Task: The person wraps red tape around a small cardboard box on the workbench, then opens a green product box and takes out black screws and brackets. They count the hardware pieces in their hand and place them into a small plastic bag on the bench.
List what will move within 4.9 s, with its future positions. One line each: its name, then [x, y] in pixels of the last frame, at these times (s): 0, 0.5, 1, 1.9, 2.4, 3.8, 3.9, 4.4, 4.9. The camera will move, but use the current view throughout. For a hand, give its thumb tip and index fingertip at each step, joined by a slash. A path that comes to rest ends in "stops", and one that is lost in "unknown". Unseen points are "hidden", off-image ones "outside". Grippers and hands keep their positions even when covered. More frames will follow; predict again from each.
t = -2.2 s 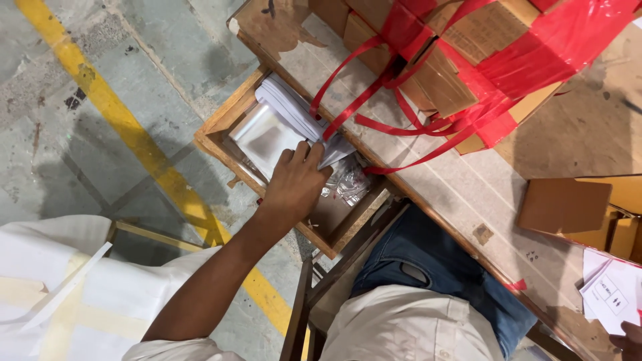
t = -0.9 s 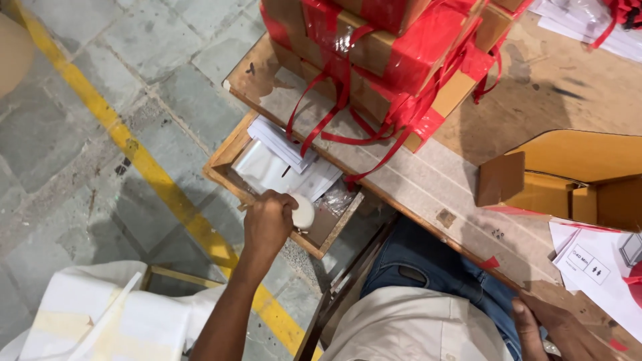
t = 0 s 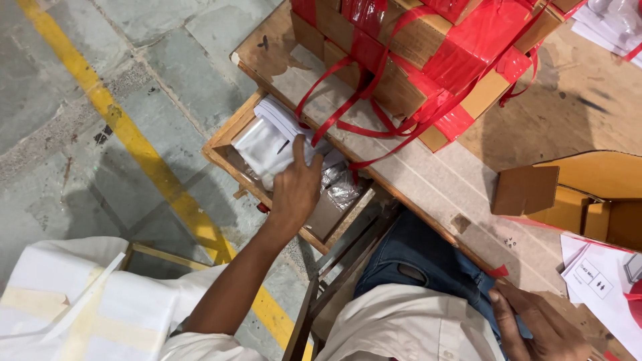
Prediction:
stack of clear plastic bags: [263, 147] [263, 147] [263, 147] [263, 147] [263, 147] [268, 140] [268, 136] [267, 132] [262, 129]
left hand: [312, 173]/[314, 155] [304, 167]/[306, 166] [325, 185]/[323, 158] [315, 164]/[308, 161] [311, 153]/[308, 150] [305, 185]/[314, 160] [299, 176]/[306, 158] [295, 162]/[286, 143] [268, 154]/[266, 138]
right hand: [496, 295]/[499, 284] [497, 298]/[500, 287] [492, 297]/[497, 288] [477, 297]/[483, 286] [481, 300]/[486, 288] [464, 302]/[468, 286] stops

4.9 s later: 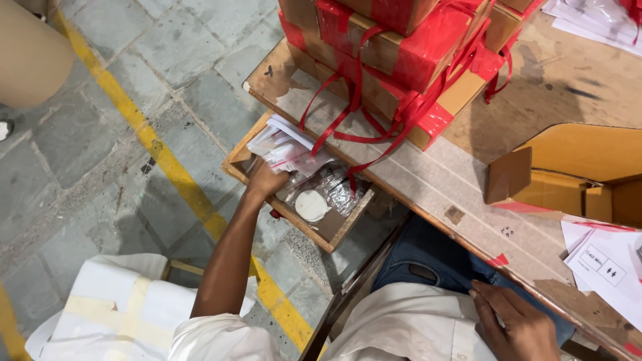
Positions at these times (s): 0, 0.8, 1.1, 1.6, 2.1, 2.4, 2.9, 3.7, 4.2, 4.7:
small zip bag with red seal: hidden hidden [331, 201] [533, 282] [584, 304] [577, 319] [585, 309] [579, 304] [583, 308] [598, 322]
left hand: [286, 172]/[284, 158] [291, 177]/[290, 174] [316, 197]/[323, 204] [536, 285]/[536, 252] [599, 301]/[603, 266] [600, 344]/[596, 314] [587, 323]/[591, 309] [595, 329]/[577, 322] [592, 335]/[572, 326] [597, 340]/[577, 330]
right hand: [476, 301]/[479, 283] [475, 302]/[479, 285] [473, 304]/[474, 286] [548, 311]/[537, 304] [583, 339]/[577, 330] [553, 332]/[559, 324] [560, 333]/[565, 323] [566, 330]/[570, 323] [577, 335]/[587, 330] [628, 342]/outside

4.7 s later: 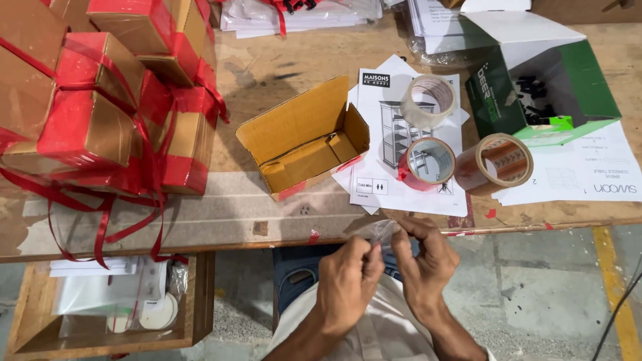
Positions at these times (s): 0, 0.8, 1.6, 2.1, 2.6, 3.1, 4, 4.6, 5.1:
small zip bag with red seal: [374, 234] [381, 229] [375, 155] [350, 126] [358, 141] [360, 142] [367, 123] [353, 115] [344, 109]
black screw: hidden hidden hidden hidden hidden hidden hidden [400, 109] [384, 102]
left hand: [379, 248]/[365, 251] [387, 254]/[370, 201] [399, 151]/[398, 123] [382, 115]/[373, 91] [384, 143]/[375, 91] [393, 128]/[381, 103] [389, 130]/[361, 79] [367, 116]/[352, 82] [354, 114]/[349, 78]
right hand: [398, 230]/[403, 222] [401, 228]/[399, 226] [611, 107]/[610, 96] [526, 104]/[516, 100] [529, 124]/[512, 116] [512, 123]/[510, 115] [518, 122]/[514, 106] [413, 106]/[411, 94] [461, 68]/[447, 52]

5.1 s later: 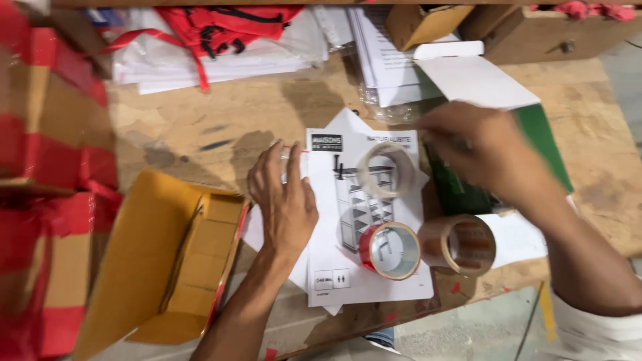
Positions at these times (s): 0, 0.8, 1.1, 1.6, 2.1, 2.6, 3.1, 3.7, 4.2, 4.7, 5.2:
black screw: hidden hidden hidden hidden [368, 168] [329, 176] [338, 183] stops
left hand: [305, 185]/[297, 146] [299, 177]/[299, 147] [299, 174]/[301, 146] [298, 175]/[300, 147] [310, 177]/[313, 155] [334, 183]/[328, 167] [320, 181]/[319, 169] [326, 179]/[325, 167] [328, 181]/[327, 171] stops
right hand: [433, 146]/[417, 125] [477, 160]/[466, 144] [471, 169]/[466, 158] [479, 149]/[483, 143] [390, 168]/[378, 160] [360, 163]/[355, 156] [507, 125]/[500, 113] [486, 149]/[484, 140] [489, 143]/[488, 134] [485, 148]/[488, 141] [490, 144]/[485, 142]

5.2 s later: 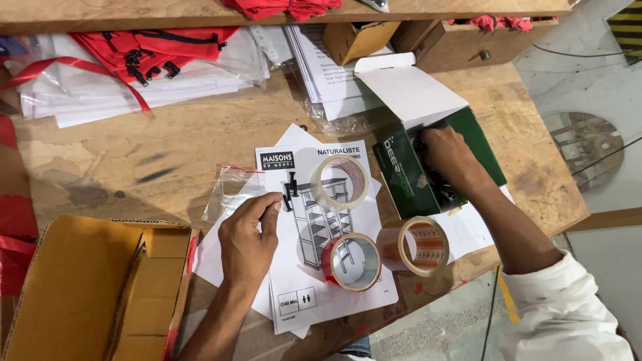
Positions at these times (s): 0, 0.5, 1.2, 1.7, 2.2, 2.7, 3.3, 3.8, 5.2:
green product box with white lid: [437, 163] [437, 163] [437, 163] [437, 163] [427, 166] [437, 166] [439, 175] [428, 181] [420, 184]
black screw: hidden hidden [431, 139] [301, 192] [338, 186] hidden hidden hidden hidden
left hand: [278, 204]/[277, 194] [277, 203]/[277, 193] [276, 203]/[277, 192] [271, 202]/[273, 191] [414, 220]/[439, 201] [447, 202]/[414, 194] [443, 219]/[431, 205] [417, 214]/[420, 214] [430, 163]/[429, 168]
right hand: [430, 149]/[425, 147] [429, 148]/[422, 143] [437, 130]/[434, 120] [316, 183]/[310, 161] [454, 185]/[491, 138] [504, 160]/[505, 142] [485, 205]/[496, 169] [518, 192]/[516, 168] [499, 174]/[494, 159]

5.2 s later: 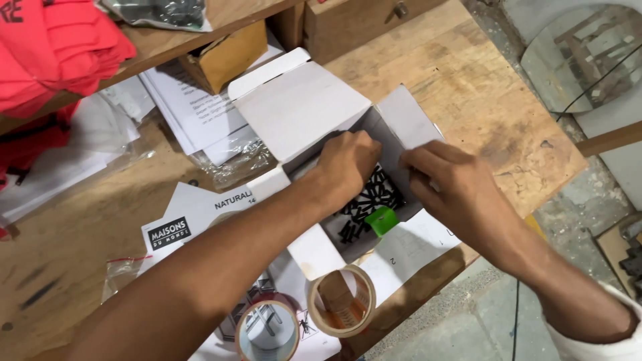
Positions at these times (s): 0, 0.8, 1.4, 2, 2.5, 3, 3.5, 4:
green product box with white lid: [353, 193] [358, 196] [359, 194] [368, 194] [376, 192] [377, 193] [378, 192] [371, 191]
left hand: [364, 160]/[368, 164] [323, 181]/[332, 178] [340, 195]/[341, 183] [326, 185]/[335, 178] [316, 196]/[332, 191] [317, 191]/[323, 191] [332, 184]/[334, 184] [345, 175]/[349, 164]
right hand: [414, 177]/[404, 160] [414, 185]/[409, 168] [413, 183]/[412, 166] [418, 187]/[415, 170] [424, 190]/[420, 167] [425, 191]/[421, 165] [424, 188]/[422, 162] [420, 187]/[418, 163]

